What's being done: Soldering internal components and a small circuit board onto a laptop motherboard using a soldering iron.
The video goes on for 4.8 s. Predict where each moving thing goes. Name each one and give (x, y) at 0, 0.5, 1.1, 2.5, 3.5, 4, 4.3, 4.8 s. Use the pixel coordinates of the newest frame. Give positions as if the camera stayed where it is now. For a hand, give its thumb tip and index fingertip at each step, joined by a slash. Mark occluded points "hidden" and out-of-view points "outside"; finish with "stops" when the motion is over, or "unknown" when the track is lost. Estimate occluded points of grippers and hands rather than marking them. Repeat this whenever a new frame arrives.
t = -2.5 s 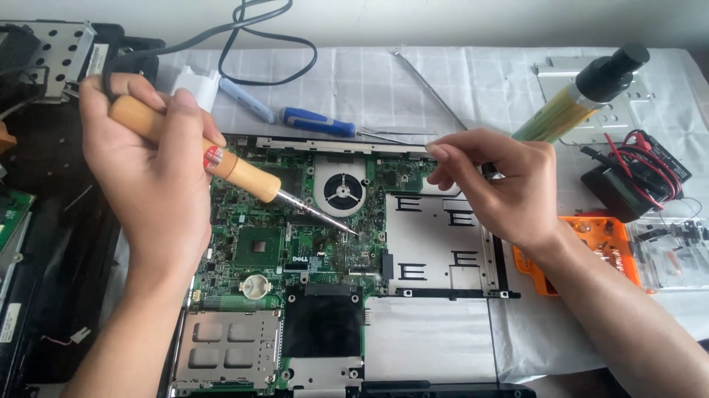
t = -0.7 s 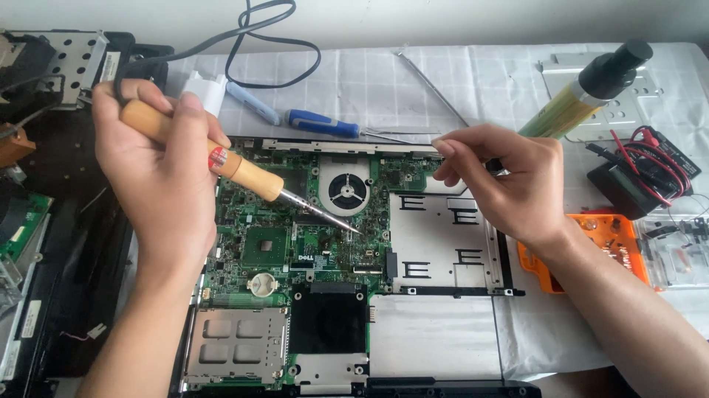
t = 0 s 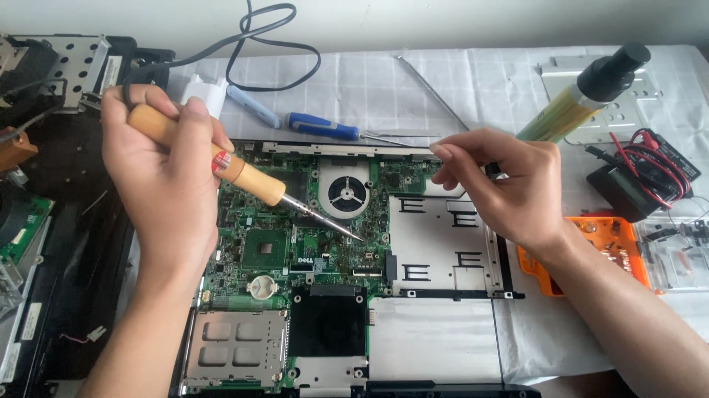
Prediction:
left hand: (193, 107)/(167, 116) (187, 100)/(159, 117) (184, 97)/(156, 115) (195, 100)/(171, 116) (197, 101)/(173, 117) (195, 99)/(170, 115) (191, 98)/(166, 115) (185, 96)/(160, 113)

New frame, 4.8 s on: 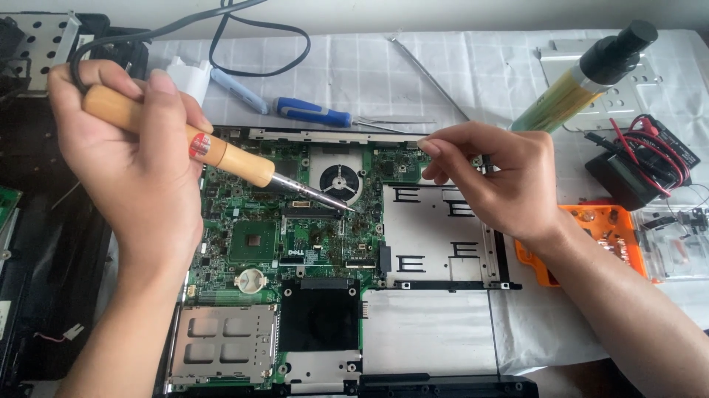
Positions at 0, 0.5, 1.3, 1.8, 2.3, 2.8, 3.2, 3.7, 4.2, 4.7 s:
wooden-handled soldering iron: (219, 154) (218, 151) (232, 151) (231, 150) (193, 144) (181, 153) stops
left hand: (158, 77)/(129, 97) (153, 79)/(128, 102) (171, 77)/(145, 102) (166, 75)/(139, 98) (127, 70)/(99, 88) (128, 75)/(98, 93) (135, 78)/(107, 97) (139, 81)/(111, 97) (140, 81)/(112, 96) (135, 77)/(108, 95)

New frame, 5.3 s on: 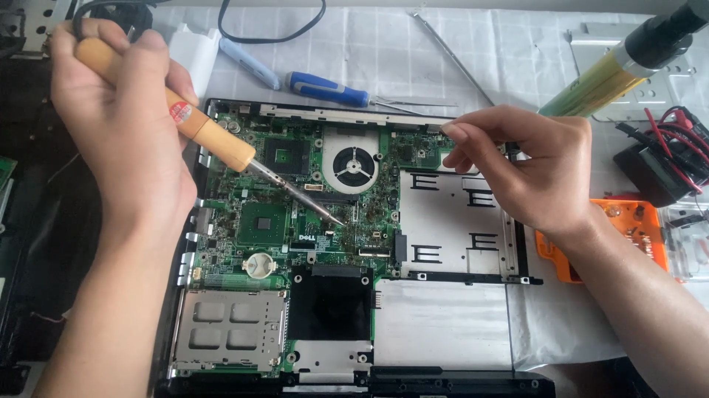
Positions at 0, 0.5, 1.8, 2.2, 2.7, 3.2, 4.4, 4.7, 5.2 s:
wooden-handled soldering iron: (201, 128) (212, 134) (219, 134) (160, 119) (181, 127) (182, 125) (177, 126) (179, 124) (185, 124)
left hand: (151, 42)/(124, 58) (175, 57)/(146, 61) (178, 53)/(152, 65) (100, 30)/(66, 52) (132, 41)/(101, 48) (128, 38)/(97, 34) (125, 36)/(90, 42) (124, 35)/(92, 36) (127, 34)/(93, 8)

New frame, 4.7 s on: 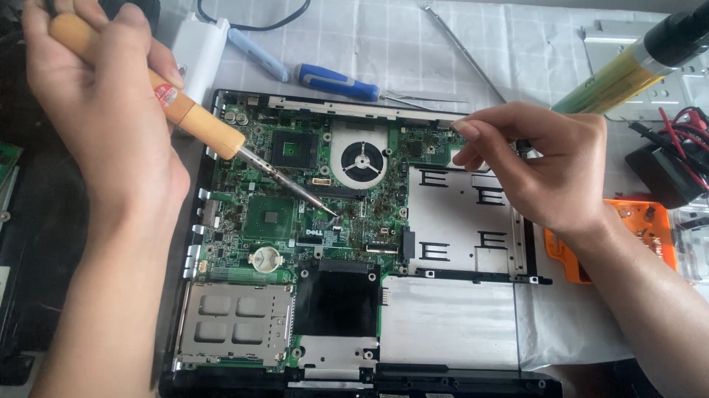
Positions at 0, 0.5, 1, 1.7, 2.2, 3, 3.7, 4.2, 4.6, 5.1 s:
left hand: (133, 20)/(101, 21) (137, 19)/outside (129, 14)/(95, 16) (118, 11)/(86, 25) (127, 16)/(92, 10) (119, 10)/(87, 13) (126, 17)/(94, 6) (138, 20)/(106, 22) (133, 21)/(100, 24) (132, 19)/(103, 13)

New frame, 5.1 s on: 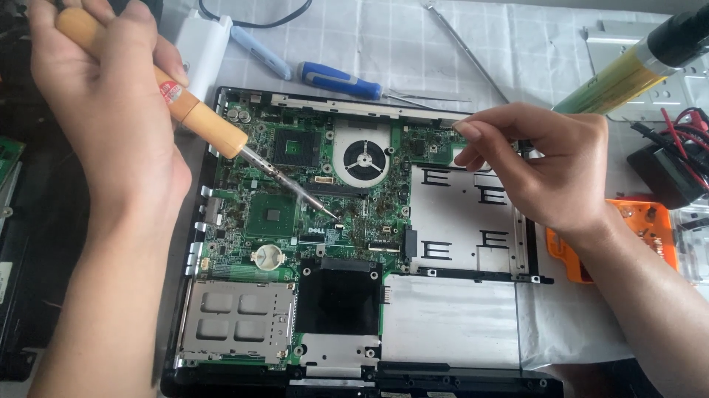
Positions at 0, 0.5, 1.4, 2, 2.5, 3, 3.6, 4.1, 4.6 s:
wooden-handled soldering iron: (192, 112) (189, 110) (192, 112) (190, 111) (189, 111) (67, 86) (94, 85) (100, 79) (86, 77)
left hand: (137, 14)/(108, 9) (134, 14)/(101, 16) (139, 16)/(108, 16) (134, 13)/(106, 13) (136, 15)/(105, 23) (5, 52)/(20, 49) outside/(29, 60) outside outside

